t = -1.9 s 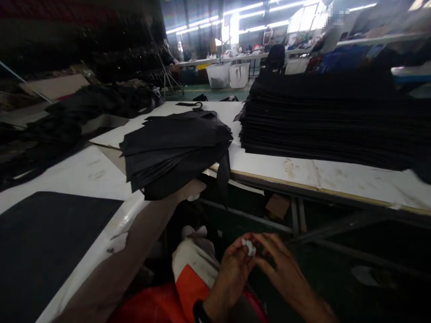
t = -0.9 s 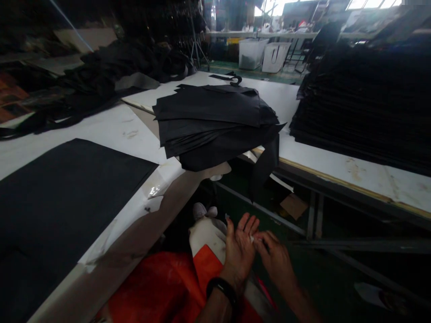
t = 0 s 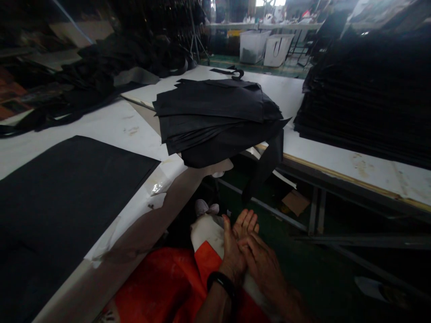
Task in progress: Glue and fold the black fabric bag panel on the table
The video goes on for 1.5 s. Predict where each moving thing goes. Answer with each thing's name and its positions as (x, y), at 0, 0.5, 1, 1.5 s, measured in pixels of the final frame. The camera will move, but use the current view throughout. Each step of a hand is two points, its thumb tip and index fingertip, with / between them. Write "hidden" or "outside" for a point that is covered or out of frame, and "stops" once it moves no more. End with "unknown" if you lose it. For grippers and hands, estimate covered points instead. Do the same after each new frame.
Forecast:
small crumpled white tissue: (251, 229) (250, 225) (245, 242) (245, 231)
left hand: (228, 216)/(250, 211) (226, 216)/(246, 211) (219, 216)/(236, 207) (219, 217)/(236, 208)

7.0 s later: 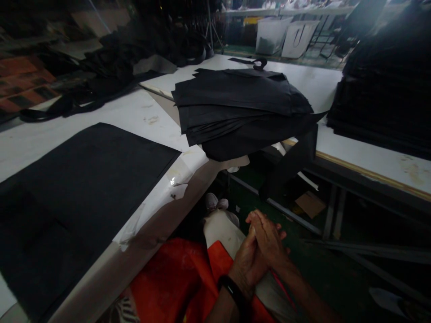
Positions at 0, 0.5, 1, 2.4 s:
small crumpled white tissue: (257, 217) (256, 210) (262, 234) hidden
left hand: (258, 223)/(267, 220) (268, 229)/(264, 217) (270, 241)/(263, 221) (229, 216)/(250, 208)
right hand: (249, 212)/(245, 218) (253, 205)/(252, 222) (256, 203)/(254, 221) unknown

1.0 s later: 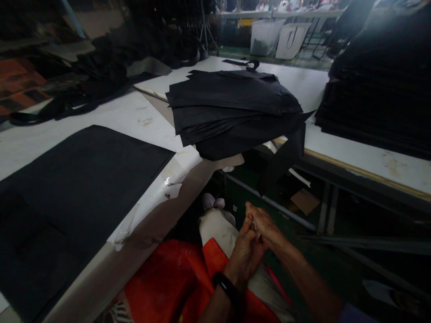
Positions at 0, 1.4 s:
left hand: (263, 237)/(256, 218) (224, 215)/(245, 206)

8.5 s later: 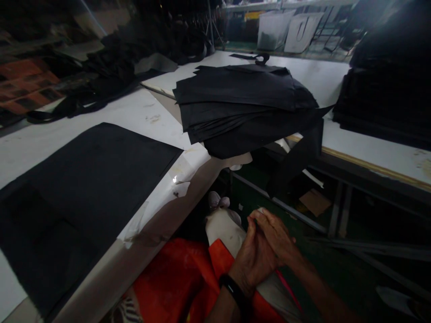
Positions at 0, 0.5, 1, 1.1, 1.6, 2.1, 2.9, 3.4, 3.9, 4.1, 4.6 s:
small crumpled white tissue: hidden (268, 241) (270, 233) (266, 237) (274, 239) (275, 240) (276, 247) (276, 252) (278, 255) stops
left hand: (253, 217)/(277, 219) (237, 211)/(255, 205) (236, 212)/(255, 205) (235, 213)/(254, 206) (235, 213)/(255, 205) (238, 212)/(258, 205) (244, 215)/(265, 208) (244, 215)/(265, 207) (248, 217)/(268, 209) (239, 216)/(261, 206) (243, 215)/(266, 207)
right hand: (258, 212)/(249, 212) (272, 243)/(257, 232) (273, 237)/(264, 231) (271, 242)/(259, 234) (267, 237)/(268, 245) (267, 239)/(268, 244) unknown

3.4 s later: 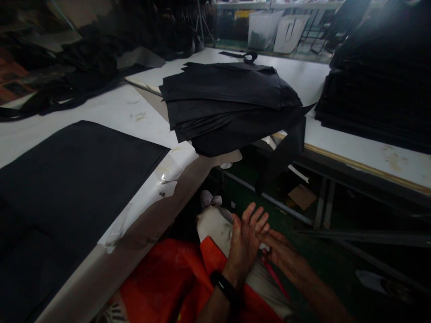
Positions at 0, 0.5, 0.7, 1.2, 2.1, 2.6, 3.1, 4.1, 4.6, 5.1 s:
small crumpled white tissue: (264, 247) (265, 249) (268, 249) (266, 250) (272, 252) (268, 236) (261, 229) (271, 248) (265, 251) (281, 251)
left hand: (233, 212)/(254, 204) (236, 214)/(257, 206) (228, 213)/(249, 203) (232, 212)/(254, 204) (224, 212)/(245, 203) (224, 212)/(245, 203) (223, 210)/(243, 202) (225, 211)/(246, 203) (223, 211)/(248, 202) (207, 215)/(245, 202)
right hand: (258, 234)/(255, 237) (258, 240)/(255, 238) (262, 239)/(261, 241) (258, 239)/(258, 244) (262, 250)/(260, 252) (259, 235)/(255, 239) (260, 237)/(255, 238) (260, 240)/(258, 241) (255, 235)/(256, 243) (276, 238)/(276, 240)

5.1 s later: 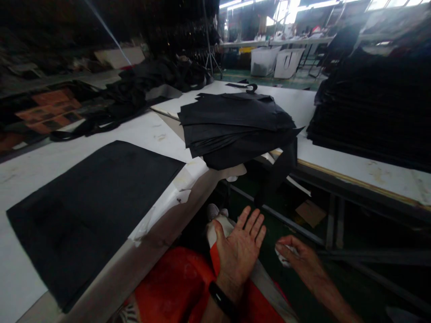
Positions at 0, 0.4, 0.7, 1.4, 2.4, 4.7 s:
small crumpled white tissue: (284, 257) (244, 235) (231, 294) (228, 240) (201, 252) (185, 254)
left hand: (216, 219)/(248, 208) (201, 242)/(253, 230) (167, 277)/(224, 248) (133, 298)/(189, 256) (199, 252)/(207, 244) (178, 263)/(200, 245)
right hand: (278, 244)/(279, 247) (255, 226)/(247, 229) (245, 264)/(237, 269) (226, 239)/(225, 223) (200, 251)/(194, 238) (178, 250)/(183, 256)

